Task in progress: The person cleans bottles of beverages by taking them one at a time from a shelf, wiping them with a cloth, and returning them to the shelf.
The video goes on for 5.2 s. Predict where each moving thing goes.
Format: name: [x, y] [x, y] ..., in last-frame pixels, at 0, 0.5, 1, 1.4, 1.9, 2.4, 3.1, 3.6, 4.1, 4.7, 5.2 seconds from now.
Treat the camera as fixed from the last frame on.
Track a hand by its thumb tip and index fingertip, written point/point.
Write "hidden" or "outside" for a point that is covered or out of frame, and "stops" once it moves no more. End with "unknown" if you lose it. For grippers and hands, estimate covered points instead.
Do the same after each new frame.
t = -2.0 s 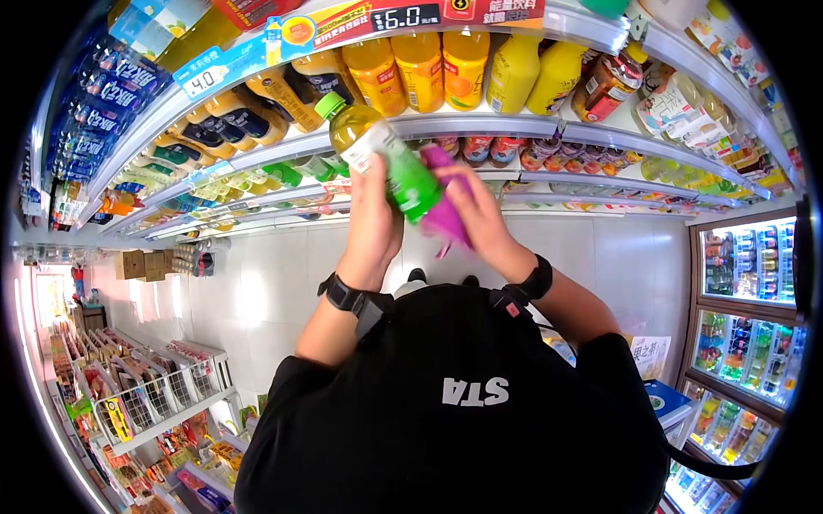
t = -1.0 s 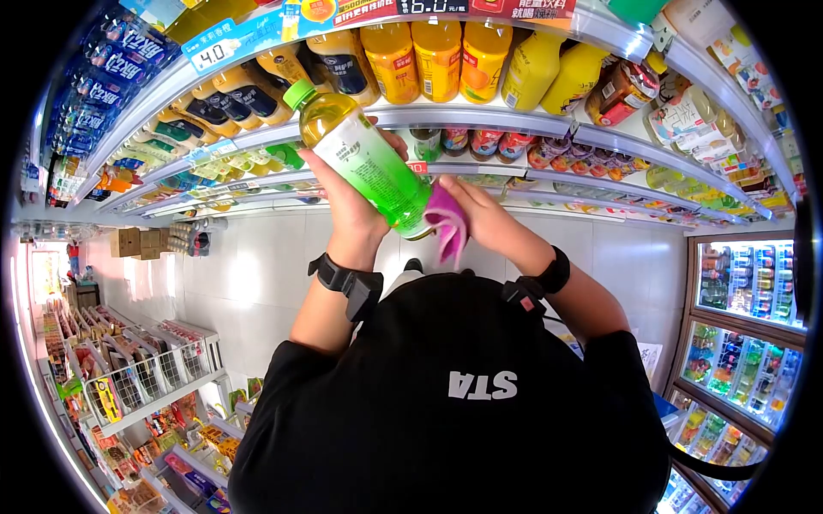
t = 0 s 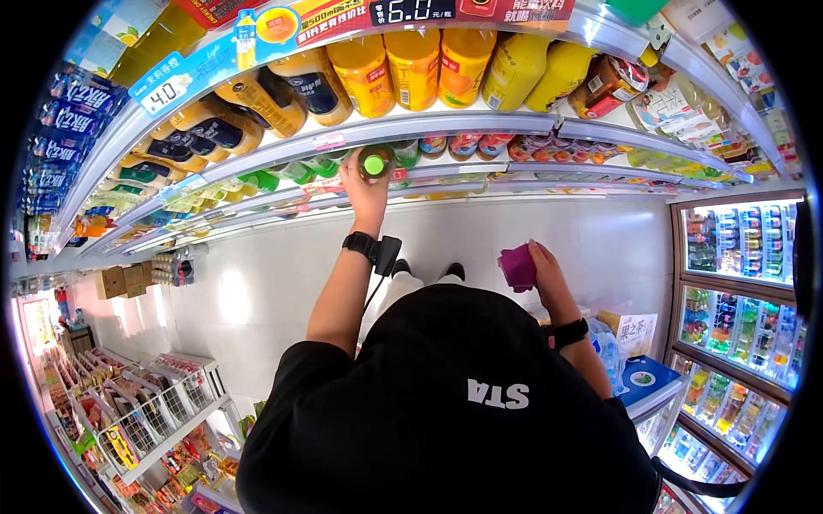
purple cloth: [517, 267] [506, 267] [504, 264] [508, 268] [512, 255] [449, 199] [490, 224] [438, 228] [445, 231] [521, 259] [520, 268]
green tea bottle with green cap: [405, 152] [405, 152] [405, 152] [411, 152] [410, 165] [398, 189] [416, 216] [373, 201] [374, 197] [413, 167] [407, 154]
left hand: [390, 167]/[367, 144] [393, 156]/[353, 144] [398, 163]/[381, 152] [424, 137]/[406, 131] [422, 168]/[407, 158] [393, 167]/[379, 165] [373, 188]/[354, 152] [322, 168]/[375, 142] [326, 187]/[342, 148] [427, 178]/[407, 148] [426, 162]/[400, 139]
right hand: [532, 236]/[519, 244] [522, 236]/[509, 245] [517, 237]/[507, 244] [521, 241]/[510, 249] [526, 237]/[513, 243] [446, 219]/[438, 165] [472, 186]/[435, 193] [424, 234]/[429, 203] [437, 212]/[437, 194] [531, 237]/[526, 240] [533, 248]/[529, 250]

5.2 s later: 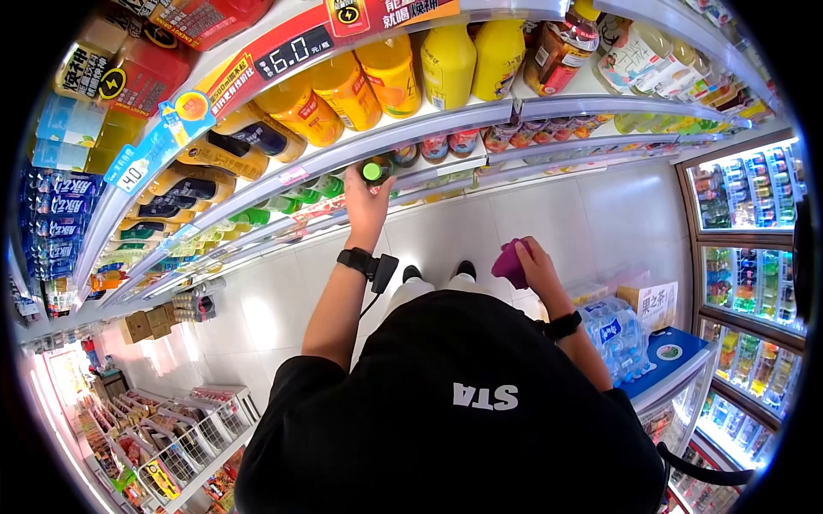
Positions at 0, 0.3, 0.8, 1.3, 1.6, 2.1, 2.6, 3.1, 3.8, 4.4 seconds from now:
purple cloth: [509, 263] [508, 261] [508, 256] [497, 232] [455, 220] [400, 250] [484, 237] [531, 235] [539, 212] [483, 234]
iced tea bottle with red label: [405, 154] [405, 154] [405, 154] [405, 154] [405, 154] [405, 154] [405, 154] [401, 153] [400, 183] [401, 213]
left hand: [393, 176]/[363, 158] [388, 165]/[356, 149] [386, 151]/[361, 151] [445, 219]/[445, 200] [441, 219]/[440, 207] [386, 246]/[382, 237] [419, 192]/[409, 168] [412, 138]/[399, 139] [407, 175]/[396, 166] [317, 202]/[343, 184]
right hand: [519, 241]/[517, 243] [516, 238]/[513, 239] [516, 234]/[510, 236] [503, 232]/[502, 213] [481, 245]/[475, 193] [574, 182]/[501, 167] [491, 248]/[493, 223] [536, 241]/[537, 222] [546, 216]/[544, 201] [508, 227]/[478, 232]

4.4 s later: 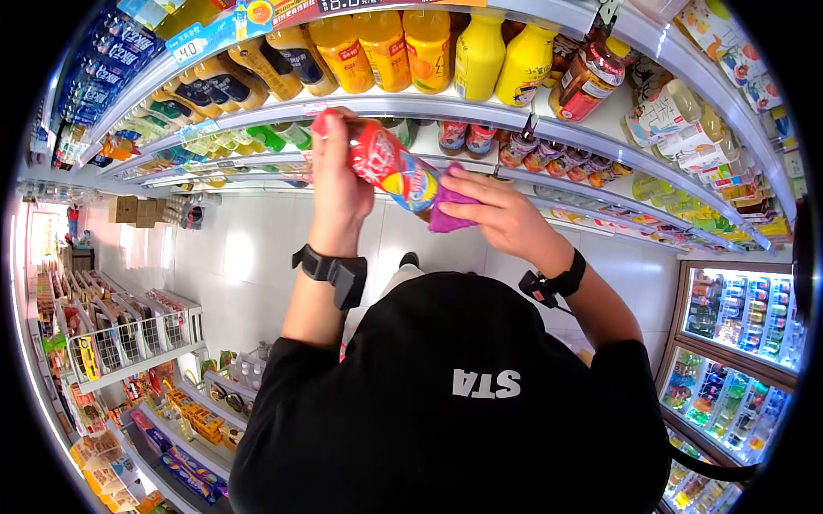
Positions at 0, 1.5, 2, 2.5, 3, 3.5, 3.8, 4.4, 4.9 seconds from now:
purple cloth: [453, 206] [459, 111] [446, 223] [489, 211] [529, 250] [528, 253] [526, 252] [529, 253] [533, 256]
iced tea bottle with red label: [390, 164] [441, 190] [382, 142] [417, 177] [418, 140] [421, 130] stops
left hand: [321, 117]/[348, 114] [395, 148]/[455, 154] [329, 124]/[384, 107] [430, 200]/[422, 148] [436, 150]/[415, 124] [435, 139]/[412, 118] [437, 132]/[413, 121] [460, 141]/[446, 119] [466, 136]/[451, 126]
right hand: [479, 210]/[448, 199] [461, 120]/[458, 79] [462, 199]/[440, 188] [500, 200]/[485, 196] [543, 239]/[531, 236] [545, 242]/[534, 239] [541, 241]/[531, 236] [544, 243]/[532, 240] [547, 245]/[536, 244]

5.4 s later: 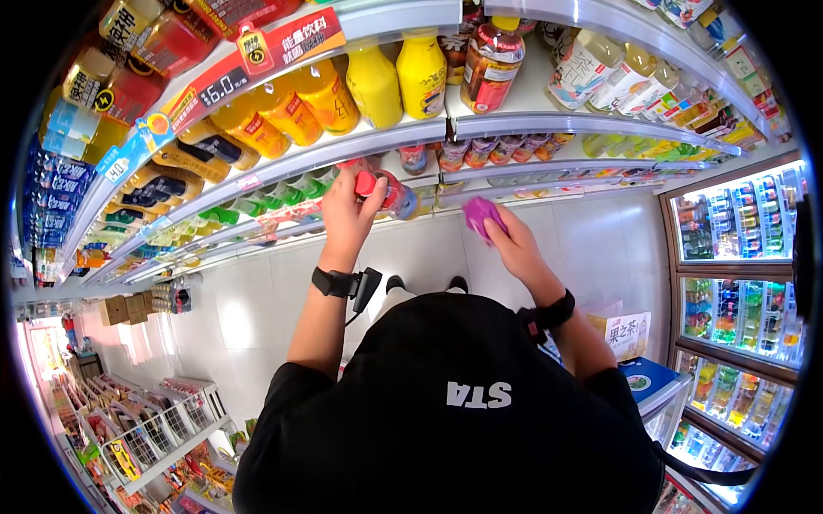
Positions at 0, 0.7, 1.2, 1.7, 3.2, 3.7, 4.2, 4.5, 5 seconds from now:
purple cloth: [482, 217] [415, 237] [438, 211] [438, 276] [492, 259] [497, 260] [498, 260] [500, 260] [510, 263]
iced tea bottle with red label: [387, 193] [377, 207] [401, 233] [398, 239] [384, 167] stops
iced tea bottle with red label: [413, 158] [413, 158] [413, 158] [413, 158] [413, 158] [413, 158] [413, 158] [415, 156] [427, 172]
left hand: [388, 177]/[368, 169] [308, 187]/[302, 184] [377, 211]/[362, 194] [351, 215]/[338, 198] [391, 161]/[371, 154] [384, 141]/[370, 141] [400, 162]/[378, 158] [428, 151]/[409, 143] [440, 168]/[425, 158]
right hand: [484, 218]/[476, 205] [449, 195]/[419, 193] [445, 205]/[426, 193] [438, 211]/[416, 222] [511, 238]/[496, 238] [515, 241]/[500, 240] [516, 241]/[501, 239] [520, 242]/[505, 241] [528, 246]/[514, 244]

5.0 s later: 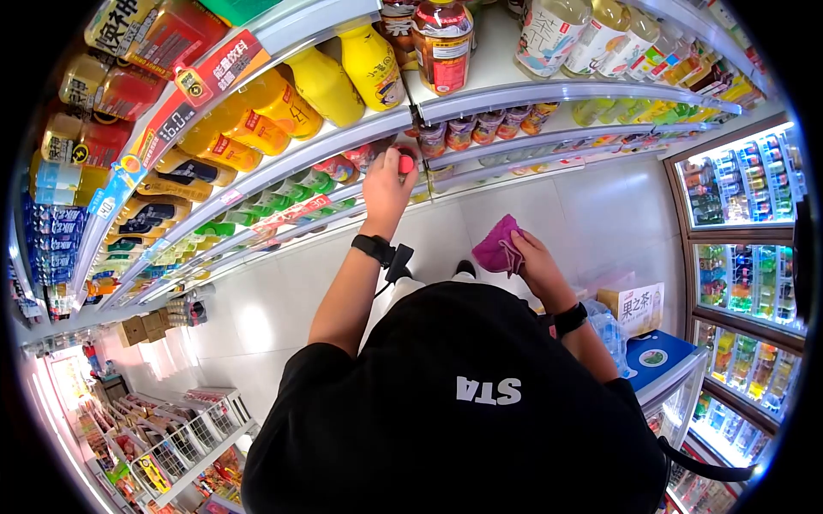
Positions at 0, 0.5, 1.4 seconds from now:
purple cloth: [499, 247] [407, 177] [389, 263]
iced tea bottle with red label: [404, 162] [407, 191] [412, 257]
left hand: [414, 157]/[396, 149] [402, 163]/[382, 163] [409, 237]/[390, 215]
right hand: [516, 227]/[502, 226] [430, 193]/[415, 161] [416, 206]/[397, 210]

